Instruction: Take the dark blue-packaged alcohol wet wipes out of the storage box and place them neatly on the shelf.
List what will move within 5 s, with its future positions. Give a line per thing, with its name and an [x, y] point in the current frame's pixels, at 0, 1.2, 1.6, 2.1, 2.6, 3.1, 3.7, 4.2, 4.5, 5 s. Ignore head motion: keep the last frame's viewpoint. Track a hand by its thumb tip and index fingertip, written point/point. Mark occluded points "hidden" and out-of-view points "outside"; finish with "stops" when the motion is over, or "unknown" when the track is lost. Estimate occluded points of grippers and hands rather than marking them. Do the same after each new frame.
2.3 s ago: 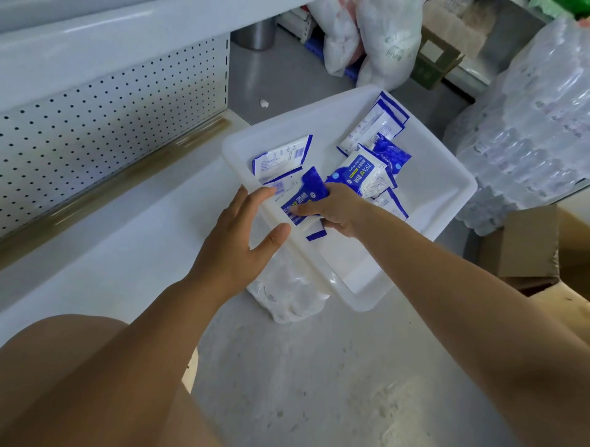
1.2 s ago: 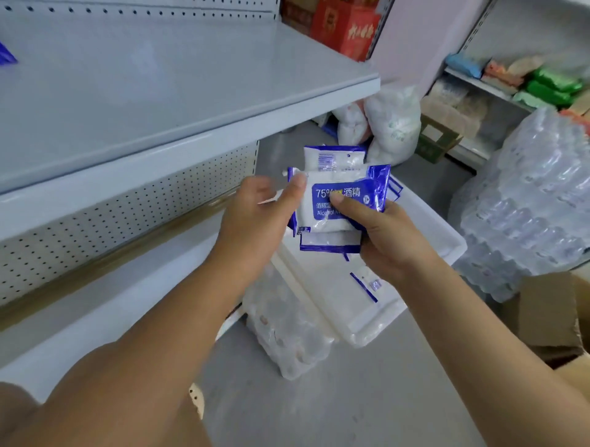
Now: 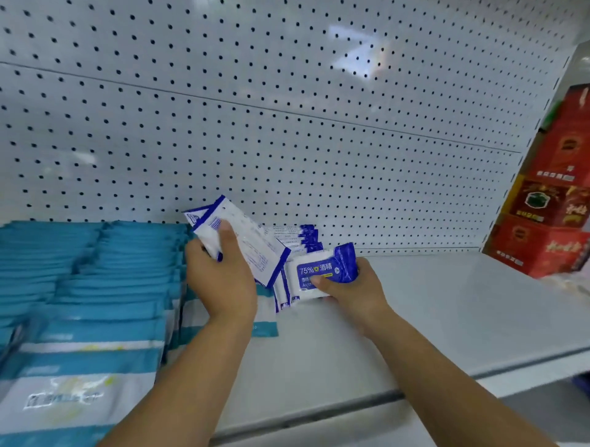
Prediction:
blue and white alcohol wipes pack: [320, 273] [311, 307] [311, 307] [311, 307] [311, 307] [311, 307] [311, 307] [311, 307] [311, 307] hidden
blue and white alcohol wipes pack: [244, 241] [256, 253] [294, 262] [309, 263] [314, 269] [302, 268] [322, 269] [317, 296] [320, 300] [318, 283]
blue and white alcohol wipes pack: [197, 218] [211, 228] [263, 272] [286, 289] [289, 283] [280, 291] [284, 287] [247, 257] [240, 251] [240, 253]
left hand: [221, 222]/[222, 234] [232, 227]/[235, 256] [274, 237]/[262, 248] [283, 235]/[277, 225] [286, 248]/[294, 252] [290, 245]/[287, 253] [287, 251]/[285, 259] [257, 255]/[255, 250] [250, 250]/[246, 246] [248, 246]/[243, 241]
right hand: [313, 282]/[335, 268] [330, 255]/[329, 271] [327, 261]/[324, 263] [339, 254]/[338, 251] [343, 251]/[324, 255] [308, 279]/[319, 252] [327, 263]/[324, 260] [321, 288]/[328, 282] [324, 295]/[327, 285] [322, 277]/[337, 266]

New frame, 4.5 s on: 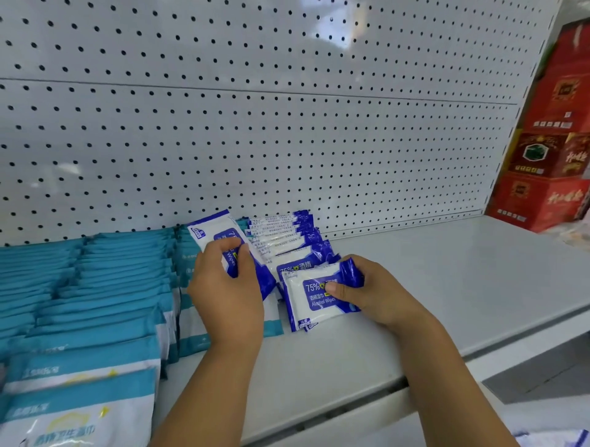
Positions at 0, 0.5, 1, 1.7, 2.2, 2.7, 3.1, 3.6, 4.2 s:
blue and white alcohol wipes pack: [323, 290] [319, 272] [316, 276] [309, 301] hidden hidden hidden hidden hidden
blue and white alcohol wipes pack: [230, 251] [230, 253] [272, 269] [310, 262] [315, 287] [312, 275] [308, 271] [318, 282] [318, 282]
left hand: [241, 248]/[237, 243] [238, 244]/[231, 239] [274, 257]/[232, 222] [302, 278]/[265, 233] [330, 304]/[290, 267] [308, 292]/[279, 252] [301, 290]/[267, 245] [332, 303]/[305, 262] outside
right hand: [326, 284]/[329, 273] [322, 265]/[337, 250] [319, 262]/[341, 251] [337, 256]/[341, 253] [331, 264]/[339, 240] [314, 288]/[335, 245] [308, 281]/[337, 235] [383, 307]/[386, 269] outside

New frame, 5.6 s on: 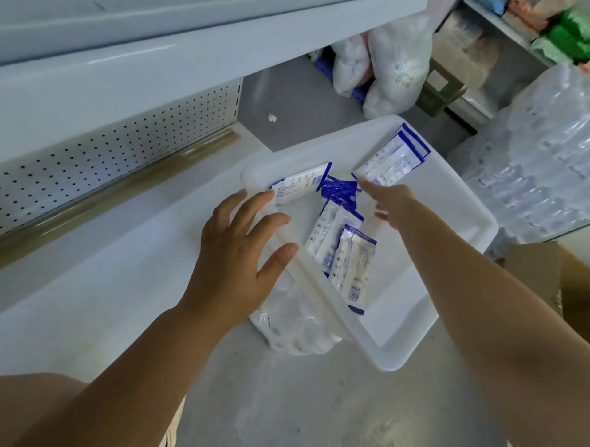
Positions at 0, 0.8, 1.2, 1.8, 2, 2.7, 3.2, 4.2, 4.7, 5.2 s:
blue and white alcohol wipes pack: [389, 161] [369, 188] [339, 211] [424, 186] [412, 216] hidden hidden hidden hidden hidden
blue and white alcohol wipes pack: [415, 140] [391, 160] [364, 173] [483, 139] [483, 98] hidden hidden hidden hidden hidden
blue and white alcohol wipes pack: hidden hidden hidden [398, 153] [334, 210] hidden hidden hidden hidden hidden
left hand: [292, 245]/[281, 219] [291, 245]/[284, 221] [292, 260]/[283, 219] [338, 213]/[303, 176] [431, 128]/[347, 165] unknown
right hand: [353, 176]/[373, 191] [363, 178]/[371, 189] [332, 209]/[338, 204] [431, 182]/[416, 170] [427, 201]/[376, 186] unknown

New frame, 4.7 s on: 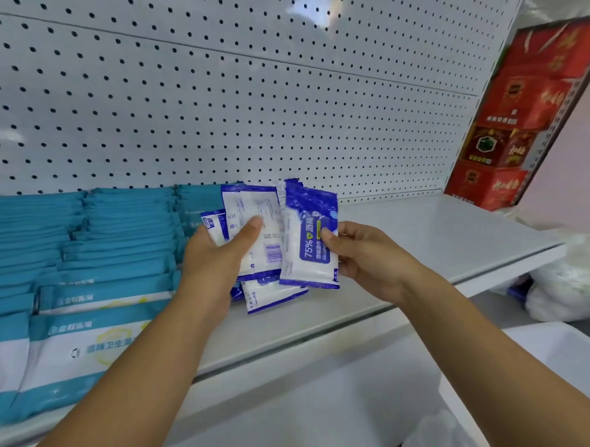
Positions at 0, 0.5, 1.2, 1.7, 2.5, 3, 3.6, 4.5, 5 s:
blue and white alcohol wipes pack: [310, 237] [320, 239] [305, 234] [308, 237] [320, 217] [320, 217] [320, 217] [320, 217] hidden
blue and white alcohol wipes pack: [255, 230] [243, 221] [254, 227] [253, 227] [262, 233] [278, 221] [274, 223] [330, 238] [310, 242]
blue and white alcohol wipes pack: [272, 291] [263, 280] [268, 285] [268, 284] [274, 291] [282, 270] [269, 254] [262, 249] [259, 251]
blue and white alcohol wipes pack: [218, 230] [201, 225] [210, 227] [211, 226] [218, 229] [234, 233] [222, 232] [213, 226] [209, 226]
left hand: [259, 218]/[247, 212] [246, 214]/[226, 205] [253, 218]/[234, 208] [254, 219]/[238, 209] [263, 222]/[250, 213] [285, 241]/[267, 223] [264, 223]/[252, 216] [259, 223]/[233, 215] [255, 226]/[227, 216]
right hand: [321, 235]/[314, 235] [318, 251]/[342, 232] [299, 248]/[314, 248] [314, 230]/[313, 241] [294, 226]/[288, 248] [302, 224]/[292, 239] [290, 233]/[280, 236] [326, 244]/[358, 207] [311, 246]/[325, 251]

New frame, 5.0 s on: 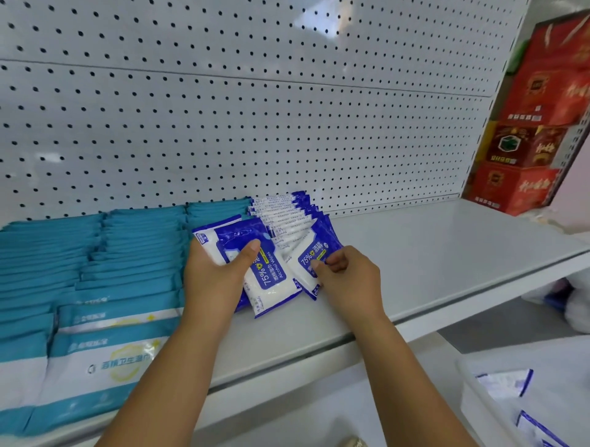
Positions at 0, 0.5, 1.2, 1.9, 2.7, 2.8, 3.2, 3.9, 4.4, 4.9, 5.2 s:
blue and white alcohol wipes pack: [313, 256] [310, 250] [325, 245] [325, 245] hidden hidden hidden hidden hidden hidden hidden
blue and white alcohol wipes pack: [261, 267] [262, 269] [281, 262] [330, 264] [309, 259] [308, 257] [309, 260] [327, 239] hidden hidden hidden
blue and white alcohol wipes pack: [212, 244] [216, 247] [240, 266] [244, 260] [242, 260] [241, 260] [244, 258] [277, 255] [325, 268] [318, 265] [318, 265]
left hand: [257, 243]/[231, 234] [258, 245]/[235, 235] [273, 242]/[259, 234] [248, 248]/[235, 237] [246, 247]/[233, 235] [245, 247]/[231, 235] [248, 244]/[242, 229] [276, 250]/[280, 232] [306, 271]/[306, 268] [236, 353]/[220, 336] [207, 415]/[166, 383]
right hand: [315, 261]/[329, 265] [303, 263]/[318, 271] [301, 271]/[310, 270] [325, 262]/[351, 253] [302, 282]/[323, 277] [298, 279]/[320, 275] [304, 277]/[327, 263] [294, 272]/[294, 263] [352, 257]/[363, 255] [327, 269]/[341, 247] [321, 271]/[331, 268]

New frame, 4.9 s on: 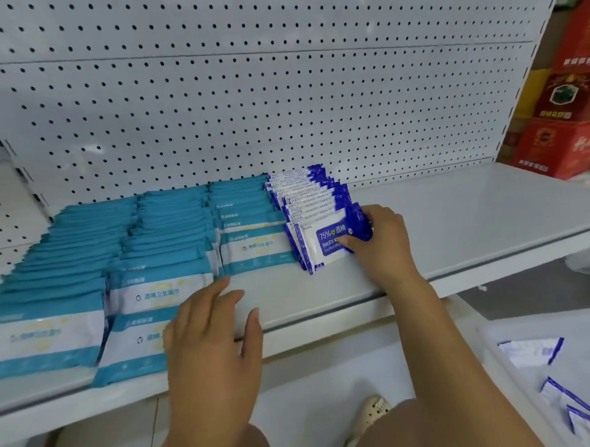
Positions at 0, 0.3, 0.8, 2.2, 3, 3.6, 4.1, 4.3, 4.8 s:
teal and white wipes pack: [140, 343] [140, 343] [159, 343] [156, 302] hidden hidden hidden hidden hidden
bunch of blue and white wipes packs: [570, 406] [570, 406] [570, 406] [570, 406] [570, 406] [565, 422] [535, 391] [538, 388] [544, 376]
left hand: [251, 310]/[237, 297] [229, 359]/[194, 334] [213, 389]/[165, 349] [337, 316]/[320, 292] [571, 403]/[539, 359] [535, 376]/[521, 368] [514, 367]/[485, 332] stops
right hand: [338, 238]/[352, 216] [331, 240]/[340, 237] [312, 261]/[313, 255] [363, 266]/[362, 249] outside [545, 415]/[584, 428] [523, 374]/[568, 397] [523, 379]/[539, 386] [546, 381]/[551, 345]

